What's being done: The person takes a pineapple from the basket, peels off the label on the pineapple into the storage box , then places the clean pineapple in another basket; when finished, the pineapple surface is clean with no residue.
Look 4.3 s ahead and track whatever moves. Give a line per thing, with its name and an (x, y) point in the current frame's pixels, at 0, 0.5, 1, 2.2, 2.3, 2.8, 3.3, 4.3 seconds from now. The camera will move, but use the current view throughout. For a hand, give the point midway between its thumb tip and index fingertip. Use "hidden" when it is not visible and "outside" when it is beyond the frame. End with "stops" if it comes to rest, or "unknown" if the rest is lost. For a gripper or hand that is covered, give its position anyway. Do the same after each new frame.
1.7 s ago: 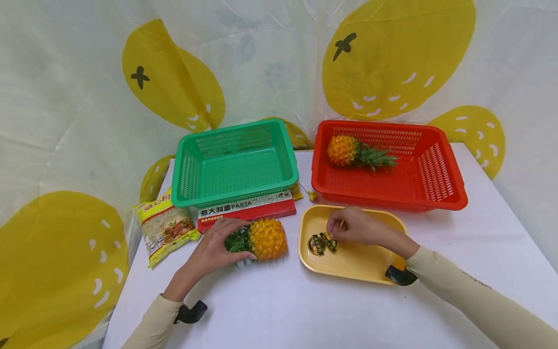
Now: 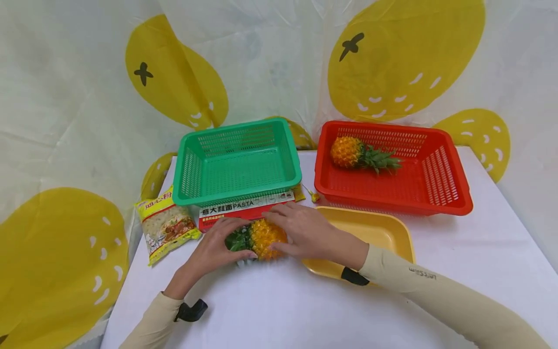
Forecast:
small pineapple with green crown: (260, 238) (257, 239) (256, 238) (256, 241) (256, 242) (256, 243) (281, 213) (375, 156)
left hand: (258, 241) (258, 241) (249, 235) (190, 184) stops
right hand: (273, 233) (262, 237) (264, 240) (263, 243) (263, 243) (263, 244) (290, 215) (385, 156)

